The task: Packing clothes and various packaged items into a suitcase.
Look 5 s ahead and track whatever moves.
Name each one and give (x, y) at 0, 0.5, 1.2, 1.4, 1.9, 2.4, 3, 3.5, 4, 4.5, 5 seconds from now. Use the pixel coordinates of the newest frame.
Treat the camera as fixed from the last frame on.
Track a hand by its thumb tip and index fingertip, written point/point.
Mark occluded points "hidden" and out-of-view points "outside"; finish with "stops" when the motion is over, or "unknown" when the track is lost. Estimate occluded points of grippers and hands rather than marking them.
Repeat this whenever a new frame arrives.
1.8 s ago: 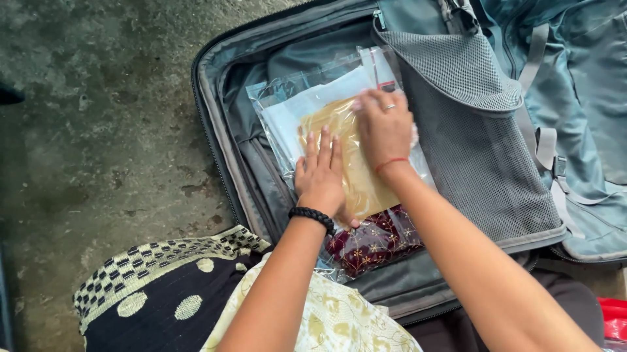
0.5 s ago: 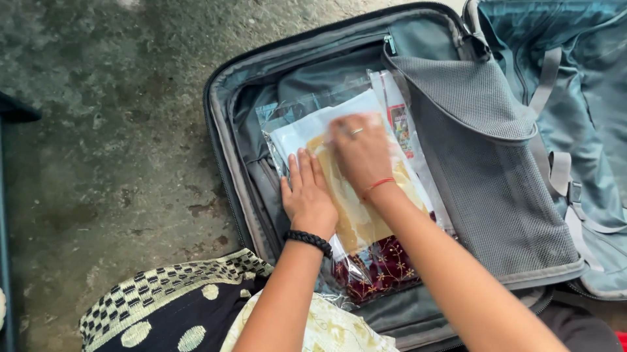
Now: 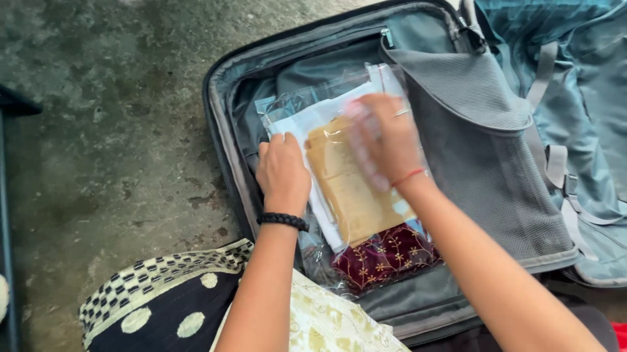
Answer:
clear plastic bag of yellow, white and maroon clothes: (351, 184) (358, 184) (355, 192) (351, 191) (351, 191) (363, 191) (354, 192) (353, 192) (353, 188) stops
pink and white cloth: (366, 142) (356, 189) (387, 203) (375, 188) (408, 221) (360, 197) (355, 190) (390, 242) (383, 169) (388, 269) (407, 182)
left hand: (291, 157)/(293, 147) (303, 173)/(282, 141) (364, 183)/(359, 142) (364, 179)/(352, 145) (369, 180)/(352, 146) (350, 174)/(329, 140) (335, 170)/(324, 140) (315, 167)/(315, 161) (313, 158)/(311, 160) (312, 149)/(302, 147) (369, 179)/(360, 147)
right hand: (361, 127)/(357, 106) (316, 219)/(313, 212) (387, 194)/(395, 161) (372, 161)/(371, 135) (400, 199)/(402, 174) (359, 214)/(364, 184) (352, 196)/(346, 171) (368, 264)/(350, 253) (326, 181)/(322, 159) (345, 292)/(330, 276) (378, 170)/(378, 147)

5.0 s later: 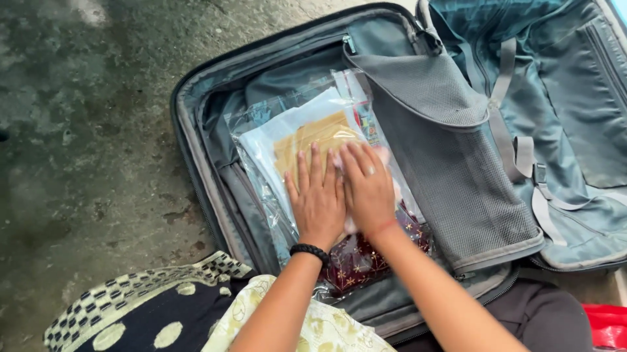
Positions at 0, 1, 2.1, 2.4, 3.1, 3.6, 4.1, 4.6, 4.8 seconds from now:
clear plastic bag of yellow, white and maroon clothes: (328, 188) (328, 193) (324, 188) (326, 185) (337, 201) (334, 195) (336, 200) (334, 195) (341, 194)
pink and white cloth: (377, 181) (424, 176) (383, 177) (387, 171) (377, 192) (360, 150) (358, 141) (345, 153) (341, 191)
left hand: (341, 180)/(331, 150) (322, 154)/(321, 155) (318, 212)/(312, 155) (319, 245)/(311, 154) (313, 186)/(293, 148) (318, 183)/(288, 148) (304, 169)/(265, 145) (290, 166)/(267, 144) (276, 165)/(276, 145)
right hand: (349, 172)/(347, 149) (391, 200)/(398, 166) (324, 158)/(331, 128) (334, 158)/(337, 134) (325, 203)/(312, 179) (311, 161)/(293, 141) (362, 129)/(355, 97) (308, 158)/(298, 139) (285, 215)/(279, 198)

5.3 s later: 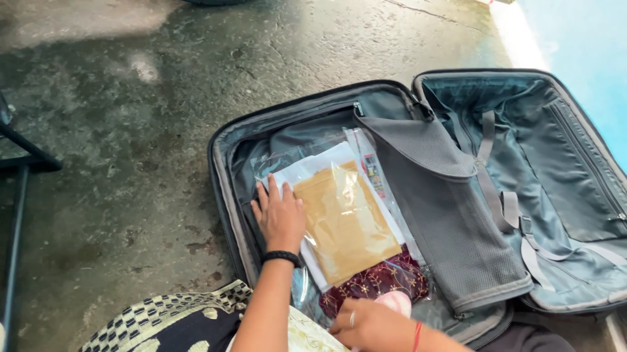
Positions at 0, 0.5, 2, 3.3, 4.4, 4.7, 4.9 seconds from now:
pink and white cloth: (392, 304) (393, 227) (390, 211) (340, 202) (349, 205) (381, 192) (357, 186)
left hand: (303, 203)/(289, 184) (343, 214)/(336, 187) (341, 211)/(332, 188) (288, 195)/(292, 182) (338, 208)/(321, 182) stops
right hand: (351, 344)/(343, 332) (348, 213)/(348, 190) (349, 205)/(346, 182) (299, 221)/(288, 199) (342, 229)/(342, 204) (346, 176)/(348, 154) (358, 198)/(363, 175)

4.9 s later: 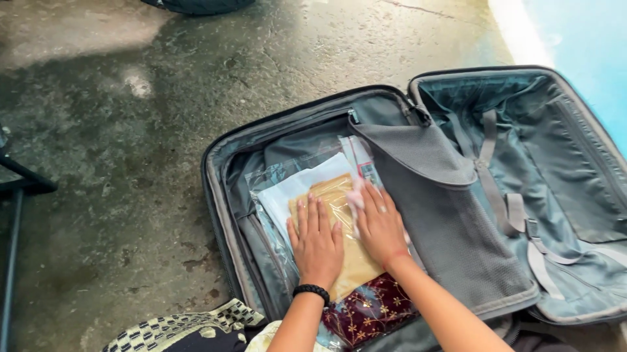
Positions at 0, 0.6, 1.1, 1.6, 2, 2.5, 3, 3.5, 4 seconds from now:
clear plastic bag of yellow, white and maroon clothes: (335, 242) (337, 253) (334, 254) (390, 280) (464, 261) (408, 241) (381, 248) (443, 254) (361, 276)
pink and white cloth: (360, 200) (402, 275) (411, 287) (457, 313) (488, 257) (573, 245) (461, 326) (528, 281) (429, 237)
left hand: (338, 223)/(319, 199) (332, 233)/(319, 210) (412, 199)/(381, 201) (398, 188)/(378, 193) (483, 266)/(517, 251) (306, 192)/(321, 194) (304, 184)/(319, 182) (329, 210)/(349, 213) (267, 215)/(256, 209)
right hand: (361, 212)/(365, 189) (400, 262)/(405, 253) (401, 272)/(413, 262) (444, 297)/(424, 263) (506, 190)/(464, 179) (575, 186)/(565, 185) (426, 300)/(429, 267) (538, 219)/(536, 211) (411, 192)/(431, 171)

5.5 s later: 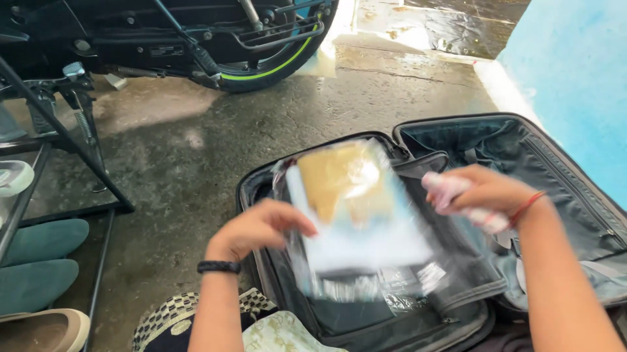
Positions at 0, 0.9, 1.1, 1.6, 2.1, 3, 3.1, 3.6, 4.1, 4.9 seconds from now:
clear plastic bag of yellow, white and maroon clothes: (351, 215) (332, 239) (342, 225) (349, 234) (361, 230) (363, 237) (364, 235) (366, 239) (366, 238) (337, 229)
pink and white cloth: (462, 200) (414, 266) (430, 239) (440, 203) (446, 205) (451, 232) (455, 227) (467, 239) (469, 241) (435, 265)
left hand: (281, 235)/(302, 225) (304, 271)/(304, 241) (294, 233)/(301, 225) (292, 192)/(293, 193) (289, 177)/(295, 182) (307, 183)/(308, 192) (296, 184)/(300, 194) (314, 211)/(310, 195) (305, 205)/(301, 210) (301, 280)/(307, 275)
right hand: (446, 208)/(433, 199) (395, 253)/(395, 250) (413, 221)/(404, 215) (427, 196)/(420, 177) (436, 183)/(437, 182) (435, 198)/(437, 197) (442, 193)/(446, 191) (432, 228)/(427, 200) (425, 216)/(418, 202) (394, 271)/(377, 269)

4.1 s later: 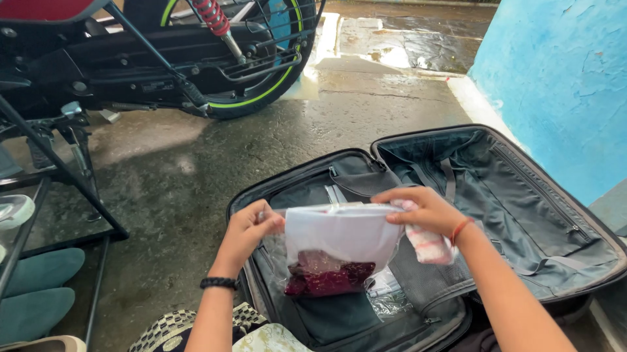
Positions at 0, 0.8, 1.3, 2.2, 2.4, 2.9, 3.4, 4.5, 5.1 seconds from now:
clear plastic bag of yellow, white and maroon clothes: (335, 244) (320, 240) (317, 240) (346, 237) (353, 237) (350, 247) (340, 240) (341, 241) (343, 244)
pink and white cloth: (427, 241) (412, 269) (410, 282) (405, 219) (406, 217) (428, 278) (388, 246) (383, 241) (393, 246)
gray mesh suitcase divider flap: (416, 269) (416, 269) (416, 269) (381, 188) (387, 193) (390, 219) (402, 225) stops
left hand: (278, 218)/(275, 222) (288, 292)/(293, 287) (333, 267)/(315, 221) (363, 243)/(342, 207) (372, 237)/(354, 202) (358, 276)/(316, 264) (318, 233)/(317, 230) (342, 207)/(335, 191) (342, 213)/(329, 194)
right hand: (386, 220)/(382, 208) (374, 277)/(359, 276) (371, 269)/(359, 268) (364, 201)/(368, 199) (363, 200)/(367, 197) (391, 248)/(393, 236) (340, 239)/(333, 217) (339, 234)/(340, 211) (353, 223)/(348, 213)

